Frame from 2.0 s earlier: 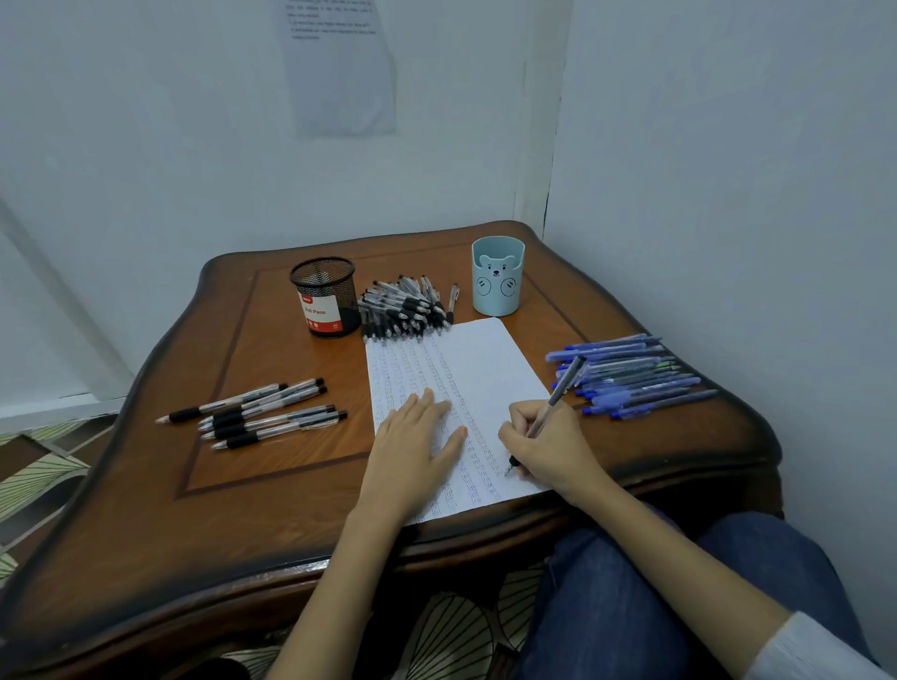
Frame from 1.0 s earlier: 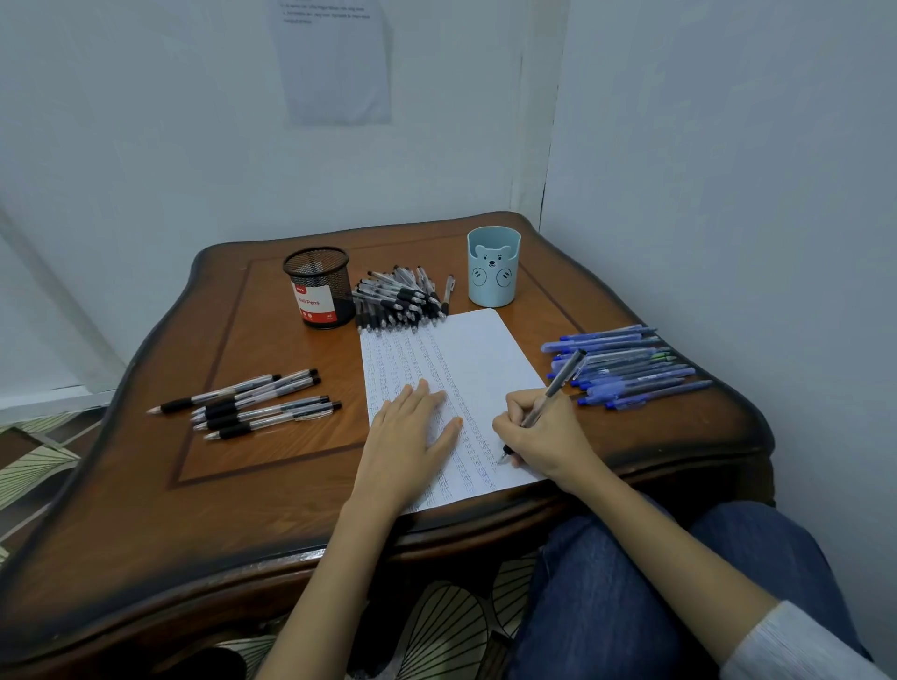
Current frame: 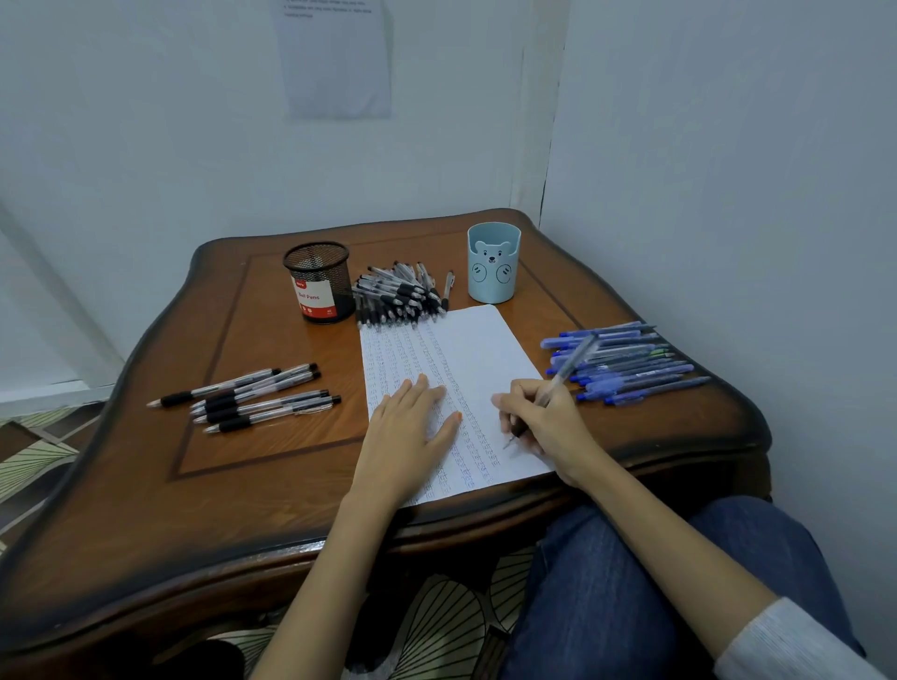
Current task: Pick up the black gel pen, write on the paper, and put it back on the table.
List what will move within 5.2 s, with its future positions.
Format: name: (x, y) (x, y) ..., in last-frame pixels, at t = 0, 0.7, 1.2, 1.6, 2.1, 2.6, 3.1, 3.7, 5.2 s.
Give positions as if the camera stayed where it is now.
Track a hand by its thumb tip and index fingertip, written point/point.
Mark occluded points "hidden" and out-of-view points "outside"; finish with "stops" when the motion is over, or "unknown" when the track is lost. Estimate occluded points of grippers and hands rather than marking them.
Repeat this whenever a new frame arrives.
black gel pen: (549, 391) (519, 400) (516, 381) (504, 378) (497, 365) (462, 335) (418, 280) hidden hidden
black gel pen: (273, 415) (273, 415) (273, 415) (273, 415) (273, 415) (273, 415) (273, 415) (273, 415) (446, 352)
left hand: (458, 410)/(443, 376) (429, 396)/(426, 373) (405, 378)/(409, 361) (399, 366)/(404, 356) (400, 367)/(403, 355) (401, 365)/(399, 342) (405, 361)/(400, 347) (405, 358)/(400, 343) (318, 406)/(325, 389)
right hand: (494, 394)/(518, 418) (494, 372)/(500, 353) (499, 345)/(478, 349) (490, 343)/(470, 352) (489, 342)/(461, 327) (462, 335)/(444, 313) (417, 271)/(418, 265) (437, 278)/(424, 269) (460, 279)/(438, 292)

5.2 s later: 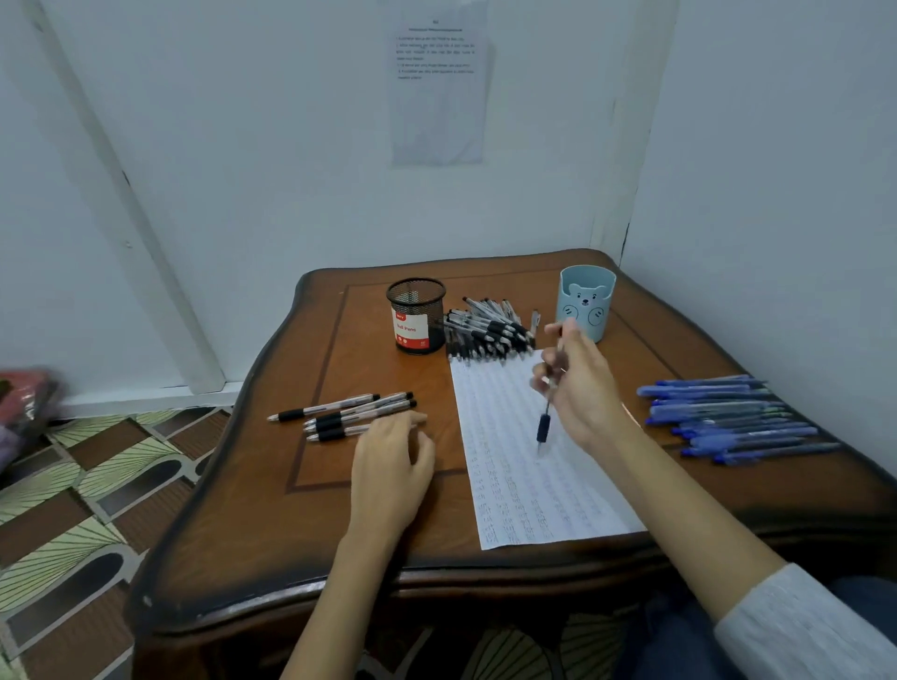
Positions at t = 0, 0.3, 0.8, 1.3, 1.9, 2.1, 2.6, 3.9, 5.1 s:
black gel pen: (551, 394) (615, 417) (669, 464) (664, 431) (657, 453) (649, 454) (647, 456) (654, 451) (589, 424)
left hand: (420, 435)/(426, 419) (500, 437)/(501, 414) (519, 450)/(513, 432) (521, 453)/(512, 433) (550, 466)/(518, 427) (565, 478)/(518, 427) (559, 476)/(518, 427) (560, 475)/(518, 427) (522, 438)/(505, 402)
right hand: (566, 323)/(544, 335) (620, 346)/(603, 340) (666, 381)/(634, 401) (665, 398)/(604, 420) (603, 426)/(609, 474) (579, 459)/(623, 486) (594, 469)/(626, 487) (601, 467)/(634, 484) (562, 425)/(581, 418)

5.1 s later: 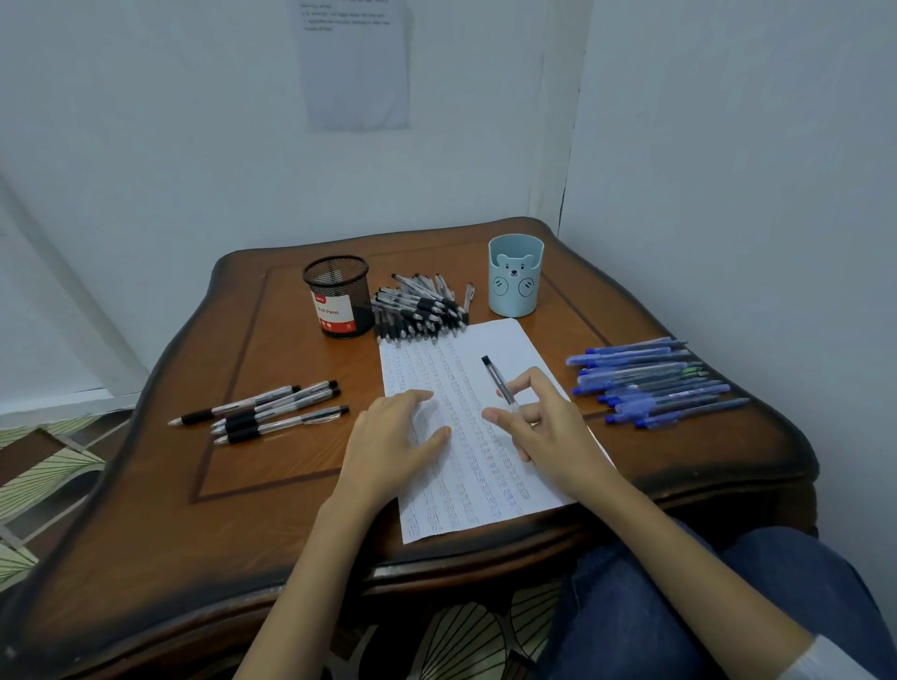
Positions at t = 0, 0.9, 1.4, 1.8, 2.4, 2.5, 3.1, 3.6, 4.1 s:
black gel pen: (512, 402) (436, 293) hidden hidden hidden hidden hidden hidden hidden
black gel pen: (282, 425) (282, 425) (282, 425) (282, 425) (282, 425) (281, 425) (442, 369) (522, 386) (575, 412)
left hand: (448, 421)/(432, 385) (444, 377)/(424, 350) (445, 375)/(426, 346) (441, 373)/(424, 361) (305, 418)/(296, 394) (299, 424)/(293, 400) (308, 408)/(307, 401) (432, 417)/(429, 398) (461, 432)/(445, 401)
right hand: (485, 406)/(506, 397) (436, 284)/(436, 283) (435, 279)/(426, 279) (464, 324)/(446, 324) (354, 393)/(346, 387) (333, 408)/(335, 391) (444, 305)/(426, 314) (523, 303)/(486, 329) (531, 388)/(539, 414)

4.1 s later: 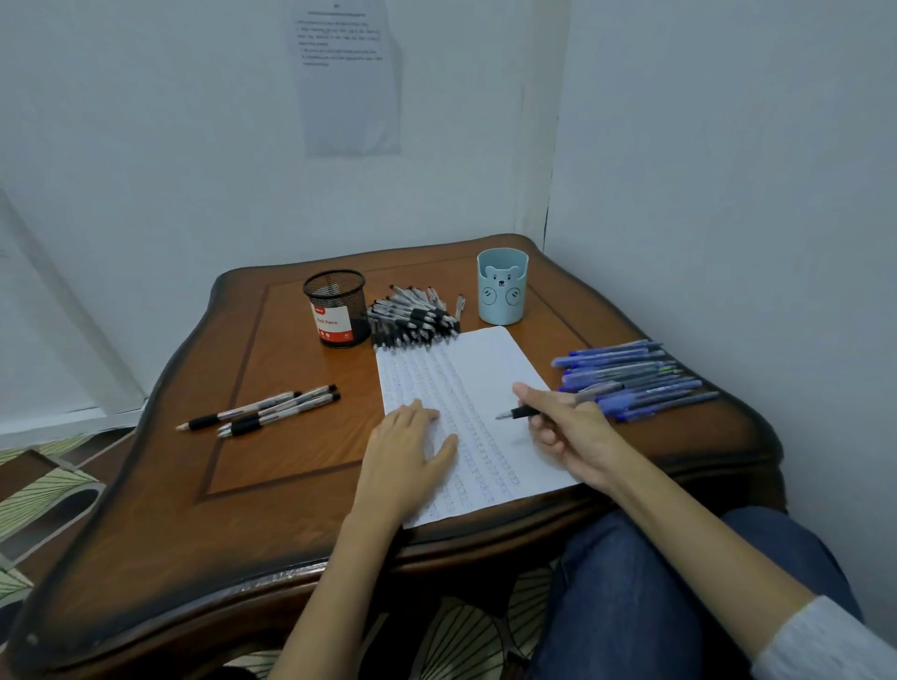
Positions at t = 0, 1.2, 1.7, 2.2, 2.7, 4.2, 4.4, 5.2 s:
black gel pen: (558, 401) (558, 424) (562, 423) (576, 414) (551, 423) (421, 300) (418, 307) hidden
left hand: (455, 427)/(439, 401) (454, 431)/(439, 407) (453, 432)/(439, 407) (453, 432)/(439, 408) (452, 429)/(438, 406) (406, 382)/(401, 360) (408, 382)/(403, 362) (329, 382)/(331, 367)
right hand: (518, 382)/(526, 407) (520, 445)/(544, 457) (521, 440)/(545, 455) (522, 419)/(546, 442) (533, 380)/(508, 387) (425, 292)/(427, 292) (420, 299)/(426, 299) (379, 360)/(358, 366)

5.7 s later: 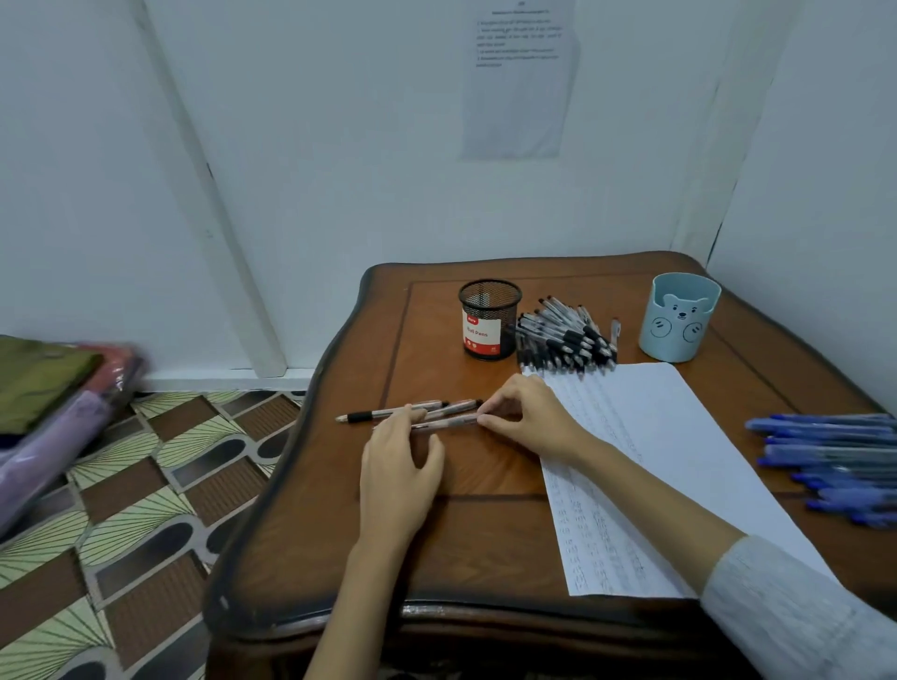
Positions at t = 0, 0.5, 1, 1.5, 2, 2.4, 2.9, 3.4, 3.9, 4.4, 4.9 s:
black gel pen: (429, 426) (565, 424) (714, 447) (790, 494) (787, 523) (788, 524) (792, 522) (798, 521) (798, 517) (767, 508) (742, 470)
left hand: (433, 435)/(421, 405) (476, 433)/(468, 408) (619, 480)/(598, 442) (654, 524)/(606, 451) (658, 529)/(608, 454) (656, 528)/(607, 455) (656, 528)/(607, 454) (655, 527)/(608, 455) (656, 528)/(607, 455) (656, 526)/(608, 455) (634, 491)/(608, 454)
right hand: (476, 417)/(475, 413) (564, 349)/(543, 362) (681, 391)/(643, 383) (707, 455)/(729, 501) (714, 524)/(759, 555) (716, 529)/(763, 557) (720, 527)/(753, 555) (722, 527)/(762, 555) (782, 452)/(744, 458) (742, 456)/(710, 470) (692, 449)/(709, 409)

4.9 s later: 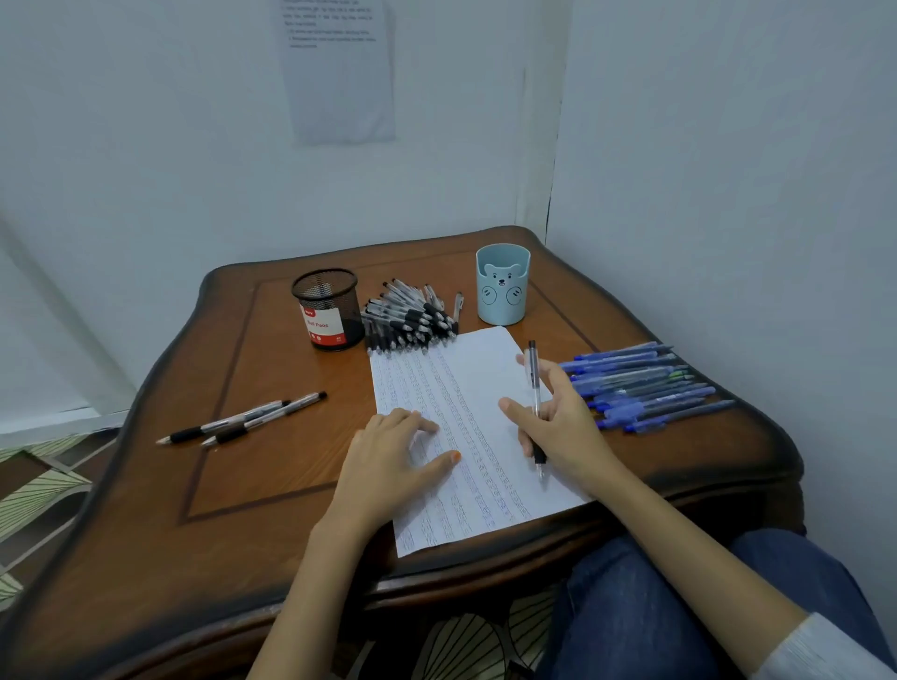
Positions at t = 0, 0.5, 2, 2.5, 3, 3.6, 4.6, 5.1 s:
black gel pen: (535, 409) (480, 339) hidden hidden hidden hidden hidden hidden
black gel pen: (265, 419) (265, 419) (265, 419) (265, 419) (267, 417) (425, 349) (461, 323) (452, 320)
white sheet of paper with writing: (467, 430) (467, 430) (460, 455) (447, 468) stops
left hand: (459, 448)/(440, 420) (448, 390)/(428, 365) (439, 414)/(416, 381) (394, 407)/(381, 376) (296, 419)/(279, 394) (335, 399)/(329, 378) (417, 401)/(414, 381) (416, 402)/(420, 377)
right hand: (499, 400)/(512, 363) (475, 333)/(472, 345) (459, 362)/(448, 348) (421, 376)/(418, 362) (311, 392)/(309, 383) (431, 285)/(413, 297) (428, 316)/(427, 338) (428, 340)/(442, 349)

